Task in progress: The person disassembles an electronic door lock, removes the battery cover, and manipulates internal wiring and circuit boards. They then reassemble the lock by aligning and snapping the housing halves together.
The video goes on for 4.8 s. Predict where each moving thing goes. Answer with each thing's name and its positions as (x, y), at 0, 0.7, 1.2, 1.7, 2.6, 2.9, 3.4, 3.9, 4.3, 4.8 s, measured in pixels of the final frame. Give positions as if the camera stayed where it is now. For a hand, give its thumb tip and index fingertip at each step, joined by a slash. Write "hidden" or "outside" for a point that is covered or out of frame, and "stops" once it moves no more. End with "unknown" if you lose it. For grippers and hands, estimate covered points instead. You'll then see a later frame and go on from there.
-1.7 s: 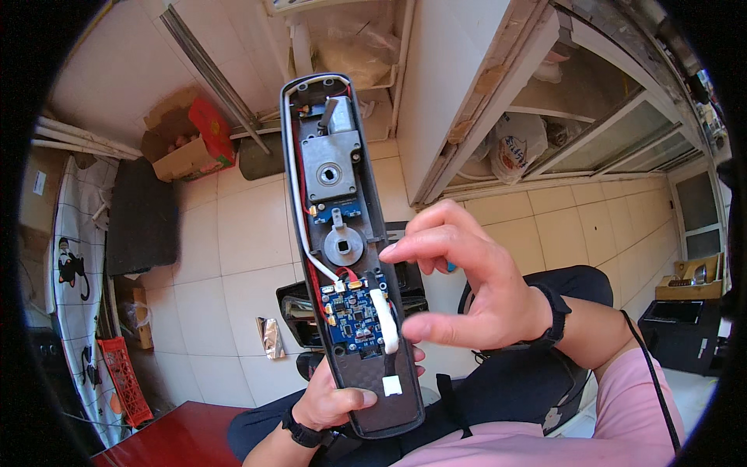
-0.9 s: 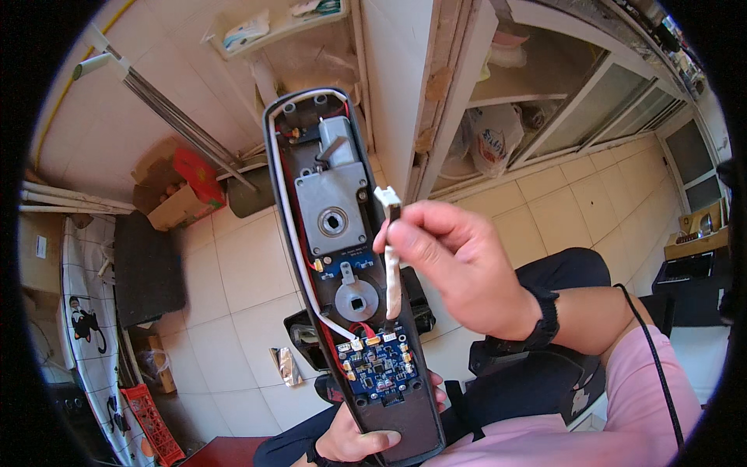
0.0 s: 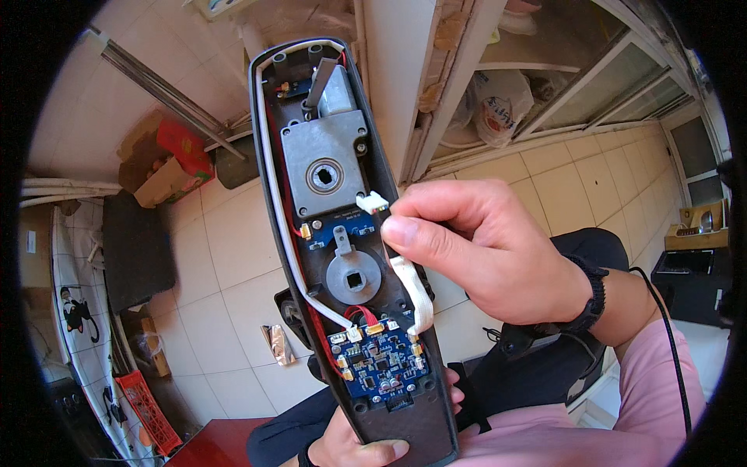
dark gray inner lock panel with circuit board and knobs: (354, 274) (349, 274) (344, 274) (248, 293) (182, 302) (183, 300) (166, 293) (178, 304) (187, 308) (274, 287)
glossy black outer lock panel with handle: (292, 313) (292, 313) (292, 313) (292, 313) (351, 304) (351, 294) (351, 282) (340, 320) (340, 334) (401, 294)
left hand: (419, 442)/(422, 358) (419, 439)/(420, 357) (405, 433)/(416, 354) (296, 394)/(308, 311) (201, 354)/(195, 262) (198, 352)/(195, 265) (191, 355)/(186, 268) (196, 367)/(201, 277) (203, 368)/(208, 280) (310, 335)/(307, 287)
right hand: (392, 236)/(391, 261) (395, 215)/(391, 222) (411, 192)/(393, 201) (409, 173)/(406, 176) (372, 312)/(361, 291) (381, 291)/(369, 269) (422, 258)/(394, 266) (400, 251)/(370, 284) (394, 271)/(366, 293) (411, 274)/(402, 287)

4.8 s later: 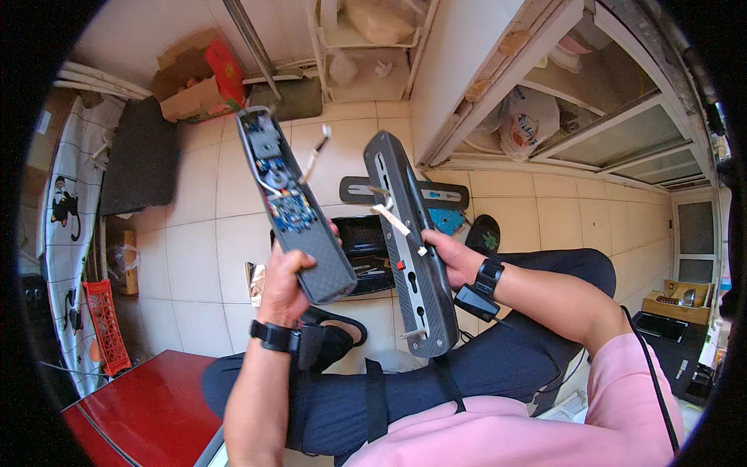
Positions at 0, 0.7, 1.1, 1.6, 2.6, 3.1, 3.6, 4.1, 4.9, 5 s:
dark gray inner lock panel with circuit board and knobs: (292, 208) (330, 246) (329, 246) (333, 243) (332, 234) stops
glossy black outer lock panel with handle: (411, 243) (410, 247) (406, 245) (406, 244) (411, 251) (406, 244) (410, 242) (409, 238) (420, 230) (420, 230)
left hand: (312, 262)/(320, 219) (358, 288)/(353, 263) (357, 288)/(350, 267) (359, 289)/(353, 275) (343, 267)/(327, 253) (364, 251)/(360, 245) stops
right hand: (414, 239)/(402, 249) (414, 251)/(414, 244) (410, 251)/(411, 243) (410, 252)/(412, 244) (414, 258)/(416, 249) (408, 246)/(420, 244) (416, 252)/(432, 243) (397, 255)/(410, 255) (397, 222)/(396, 231) (399, 220)/(398, 231)

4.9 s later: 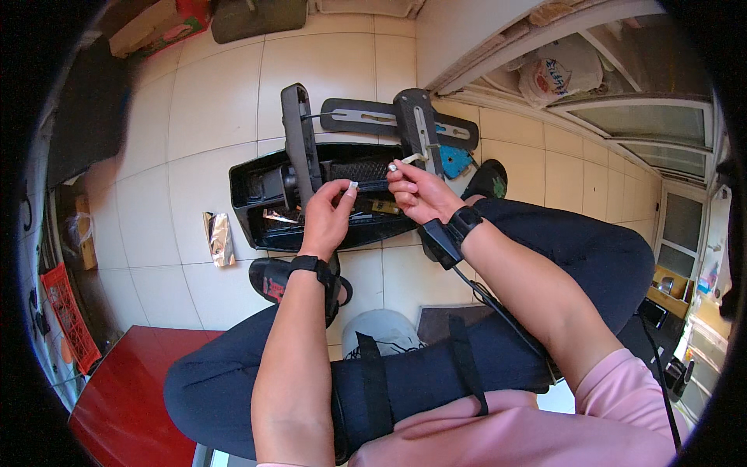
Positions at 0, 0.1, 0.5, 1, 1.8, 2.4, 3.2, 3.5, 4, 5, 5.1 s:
glossy black outer lock panel with handle: (425, 169) (425, 169) (425, 169) (425, 169) (434, 176) (374, 176) (371, 166) stops
left hand: (353, 189)/(353, 187) (354, 191)/(352, 188) (359, 187)/(354, 185) (364, 191)/(356, 191) (357, 177)/(352, 179) (344, 188)/(341, 190) (348, 199)/(340, 199) (349, 203)/(343, 199) (343, 196)/(343, 197) stops
right hand: (396, 160)/(394, 171) (399, 157)/(398, 172) (389, 168)/(383, 178) (413, 179)/(422, 177) (415, 203)/(444, 186) (359, 212)/(393, 187) (367, 192)/(377, 171) (342, 190)/(346, 193) (350, 177)/(348, 187) (340, 180)/(343, 174) (341, 179)/(343, 175)

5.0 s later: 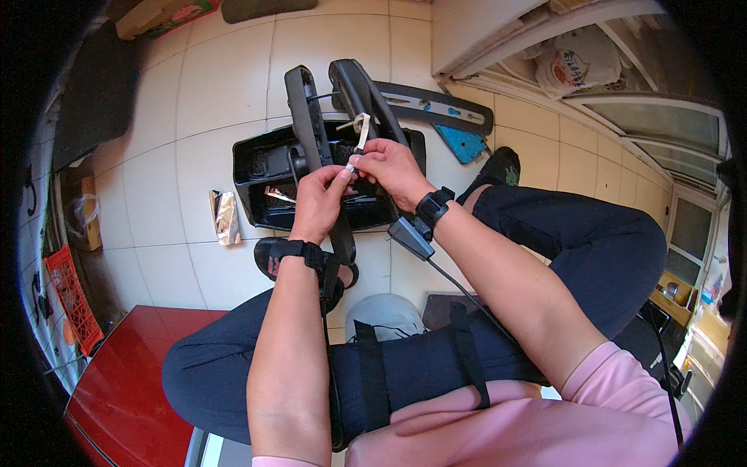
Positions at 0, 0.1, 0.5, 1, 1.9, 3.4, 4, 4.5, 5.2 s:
glossy black outer lock panel with handle: (381, 138) (381, 138) (381, 138) (381, 138) (379, 151) (394, 152) stops
left hand: (350, 173)/(355, 176) (350, 172)/(355, 173) (348, 174)/(352, 177) (347, 175)/(347, 174) (303, 185)/(337, 190) (363, 204)/(317, 203) (361, 209)/(316, 205) (343, 208)/(318, 195) (323, 169)/(297, 161)
right hand: (351, 159)/(354, 154) (351, 158)/(354, 155) (346, 162)/(347, 168) (374, 148)/(374, 161) (394, 156)/(404, 140) (383, 177)/(409, 155) (374, 183)/(395, 158) (375, 171)/(380, 164) (399, 149)/(389, 149)

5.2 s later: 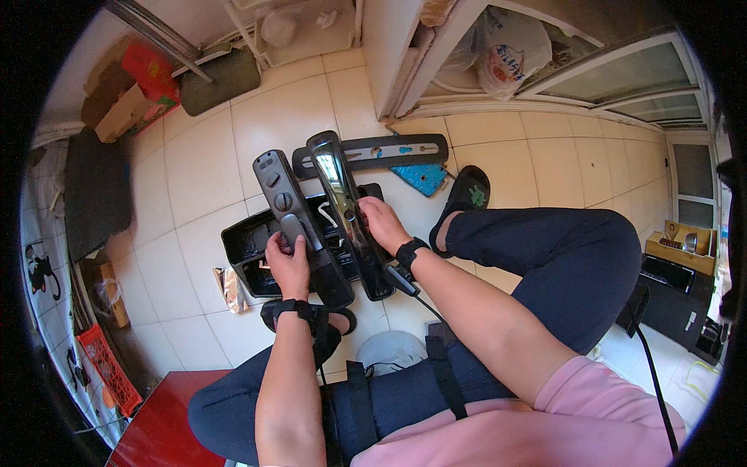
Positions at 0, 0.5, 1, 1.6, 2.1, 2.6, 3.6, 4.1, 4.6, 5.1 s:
left hand: (299, 236)/(278, 232) (127, 218)/(148, 211) (123, 227)/(136, 210) (210, 204)/(217, 199) (205, 199)/(214, 192) (188, 201)/(198, 191) unknown
right hand: (362, 201)/(356, 202) (345, 204)/(357, 198) (353, 173)/(346, 186) (366, 197)/(358, 204) (348, 218)/(348, 209) (343, 232)/(349, 207) (354, 217)/(350, 210) (350, 203)/(347, 207) (348, 204)/(348, 209) (354, 199)/(350, 212)

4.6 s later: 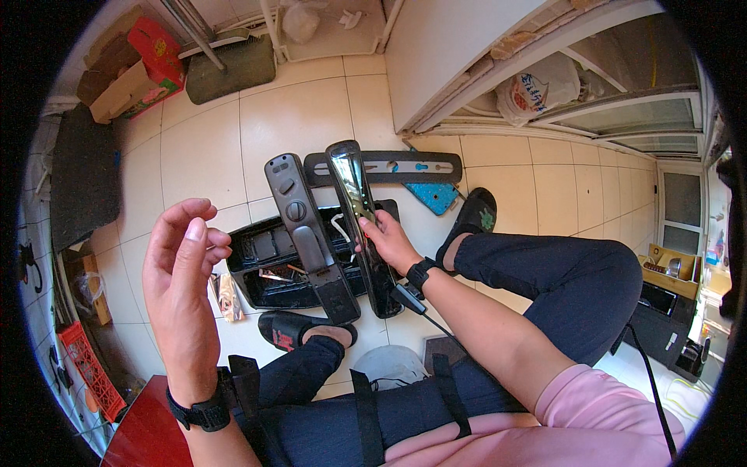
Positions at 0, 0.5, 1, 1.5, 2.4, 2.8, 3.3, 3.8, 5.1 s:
left hand: (194, 219)/(204, 201) (194, 220)/(205, 202) (220, 218)/(227, 207) (278, 233)/(278, 228) (289, 228)/(289, 223) (287, 226)/(288, 220) stops
right hand: (362, 218)/(359, 222) (368, 213)/(361, 225) (375, 208)/(370, 214) (378, 199)/(352, 223) (373, 223)/(352, 238) (369, 239)/(355, 224) (361, 243)/(355, 227) (361, 247)/(355, 227) (374, 228)/(359, 228)

